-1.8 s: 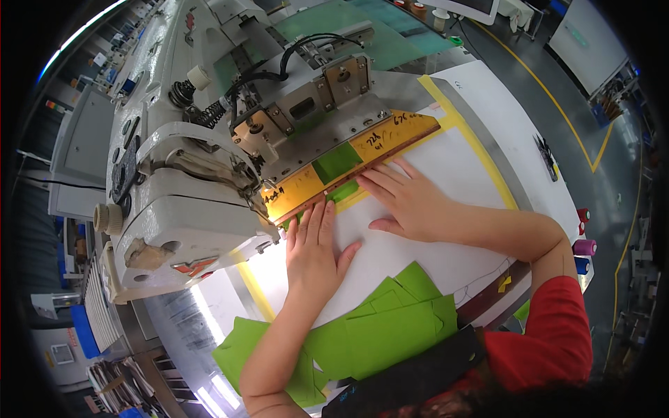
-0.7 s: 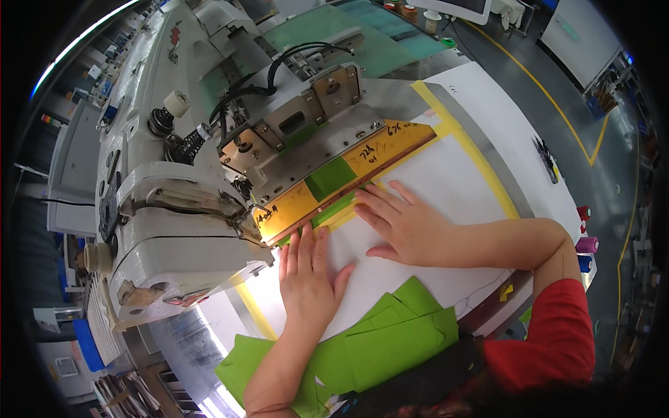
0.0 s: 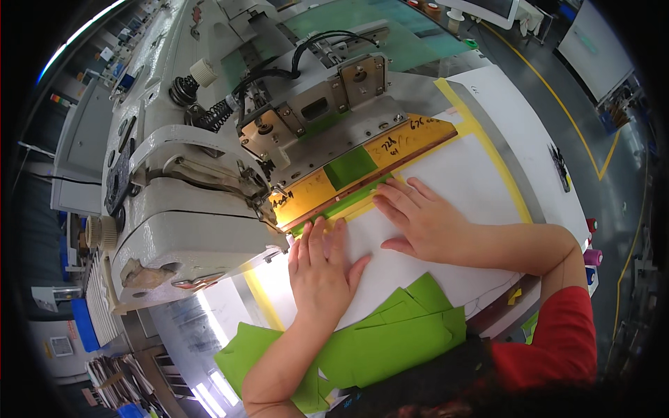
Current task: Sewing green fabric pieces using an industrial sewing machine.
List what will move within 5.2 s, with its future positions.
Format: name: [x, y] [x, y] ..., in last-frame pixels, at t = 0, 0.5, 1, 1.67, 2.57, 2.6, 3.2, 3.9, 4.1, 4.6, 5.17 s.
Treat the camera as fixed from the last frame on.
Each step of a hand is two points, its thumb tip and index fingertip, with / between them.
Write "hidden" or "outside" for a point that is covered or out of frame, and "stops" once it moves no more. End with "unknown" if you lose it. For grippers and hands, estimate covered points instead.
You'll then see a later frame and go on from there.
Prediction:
large green fabric panel: [389, 346] [389, 346] [389, 346] [389, 346] [367, 269] [366, 265] [373, 247] [369, 255] [365, 254] [356, 249] [355, 247]
left hand: [366, 256]/[337, 221] [362, 257]/[333, 221] [364, 255]/[336, 220] [362, 256]/[336, 225] [339, 282]/[330, 264] [343, 281]/[334, 262] [349, 264]/[328, 230] [347, 261]/[324, 227] [347, 262]/[321, 229] [342, 262]/[321, 226] [350, 264]/[323, 227]
right hand: [385, 245]/[381, 198] [385, 245]/[381, 197] [386, 240]/[381, 195] [385, 237]/[379, 196] [356, 227]/[357, 220] [353, 224]/[354, 217] [346, 204]/[345, 190] [350, 231]/[334, 215] [352, 242]/[328, 221] [371, 241]/[357, 209] [365, 246]/[348, 214]

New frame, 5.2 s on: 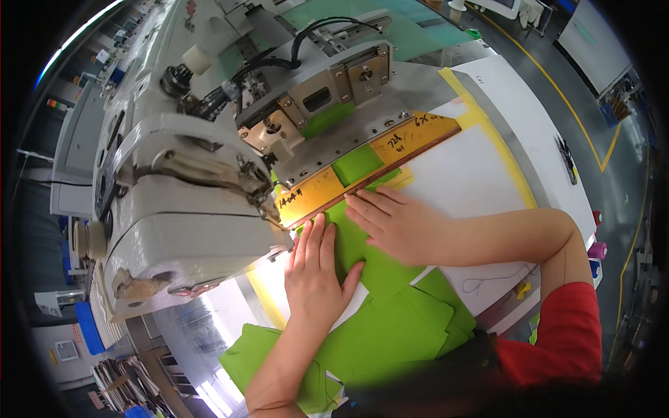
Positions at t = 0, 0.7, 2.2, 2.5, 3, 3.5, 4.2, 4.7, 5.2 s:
large green fabric panel: [362, 245] [362, 241] [361, 243] [363, 246] [367, 249] [369, 246] [371, 233] stops
left hand: [357, 262]/[329, 224] [363, 269]/[329, 230] [362, 269]/[329, 231] [358, 269]/[326, 232] [353, 268]/[324, 233] [352, 263]/[323, 235] [385, 225]/[382, 213] [396, 225]/[386, 207] [403, 228]/[385, 201]
right hand: [372, 243]/[354, 210] [385, 238]/[371, 204] unknown

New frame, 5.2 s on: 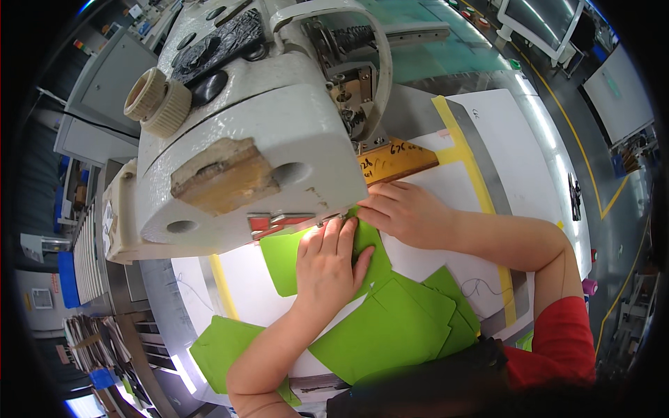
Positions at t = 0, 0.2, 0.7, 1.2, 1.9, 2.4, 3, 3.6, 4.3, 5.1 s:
large green fabric panel: [324, 251] [323, 251] [323, 250] [324, 250] [323, 252] [323, 250] [324, 251] [321, 254] [323, 250] [347, 348]
left hand: [364, 249]/[350, 221] [364, 249]/[349, 219] [362, 248]/[348, 218] [360, 251]/[350, 217] [361, 250]/[351, 217] [360, 250]/[350, 217] [359, 251]/[350, 218] [346, 264]/[342, 229] [275, 340]/[264, 313] [345, 300]/[376, 254]
right hand: [379, 221]/[363, 208] [380, 221]/[362, 208] [380, 223]/[363, 210] [382, 232]/[366, 214] [382, 234]/[364, 211] [380, 233]/[364, 211] [378, 237]/[367, 216] [380, 260]/[363, 246] [358, 290]/[340, 272] [394, 382]/[375, 376]

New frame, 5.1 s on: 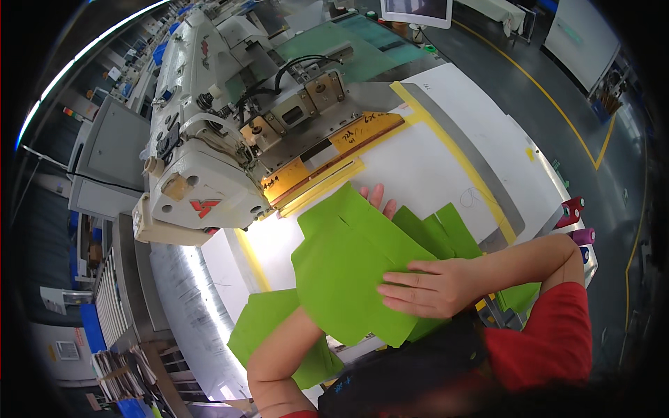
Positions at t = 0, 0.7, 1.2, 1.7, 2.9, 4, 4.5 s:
large green fabric panel: [361, 266] [440, 282] [589, 284] [549, 309] hidden hidden hidden
small green fabric piece: [274, 332] [274, 332] hidden hidden [286, 329] [327, 173] [325, 160]
left hand: [351, 225]/[369, 192] [438, 260]/[455, 227] [407, 264]/[427, 250] [367, 265]/[384, 247] [246, 308]/[244, 300] [343, 226]/[324, 192] [342, 229]/[318, 193]
right hand: [411, 302]/[392, 296] [495, 299]/[485, 288] [622, 270]/[621, 266] [527, 324]/[529, 321] [316, 268]/[292, 270] [371, 192]/[356, 179] [359, 207]/[349, 174]

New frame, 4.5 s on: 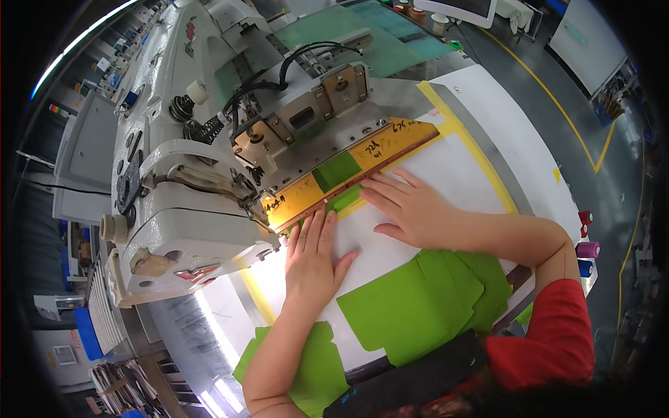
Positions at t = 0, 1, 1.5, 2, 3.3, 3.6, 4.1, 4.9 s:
large green fabric panel: [408, 305] [408, 305] [408, 305] [408, 305] [408, 305] [419, 313] [365, 253] [366, 245]
left hand: [355, 255]/[328, 213] [346, 256]/[324, 220] [347, 256]/[323, 224] [351, 255]/[327, 224] [362, 285]/[342, 259] [373, 304]/[366, 291] [340, 271]/[334, 250] [339, 262]/[314, 230]
right hand: [377, 231]/[366, 191] [376, 238]/[366, 202] [377, 239]/[367, 203] [381, 235]/[371, 199] [390, 248]/[378, 215] [404, 296]/[390, 280] [341, 220]/[350, 210] [332, 210]/[346, 201]

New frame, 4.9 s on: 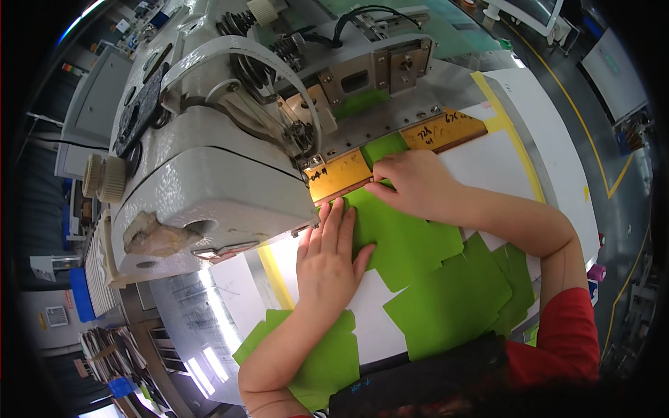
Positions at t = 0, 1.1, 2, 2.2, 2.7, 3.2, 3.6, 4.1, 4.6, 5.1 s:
large green fabric panel: [399, 232] [394, 237] [387, 233] [387, 234] [388, 231] [395, 226] [391, 231] [391, 230] [385, 229] [384, 230]
left hand: [368, 246]/[347, 208] [365, 248]/[344, 211] [360, 254]/[341, 213] [359, 253]/[340, 213] [360, 250]/[352, 209] [362, 245]/[353, 205] [369, 241]/[366, 203] [363, 244]/[364, 203] [363, 253]/[346, 215] [364, 252]/[350, 213]
right hand: [370, 189]/[384, 182] [380, 234]/[362, 203] [397, 234]/[387, 195] [395, 234]/[384, 194] [398, 227]/[378, 195] [399, 177]/[401, 168] [387, 217]/[371, 198] [408, 228]/[389, 196] [403, 226]/[390, 192] [410, 221]/[395, 190]

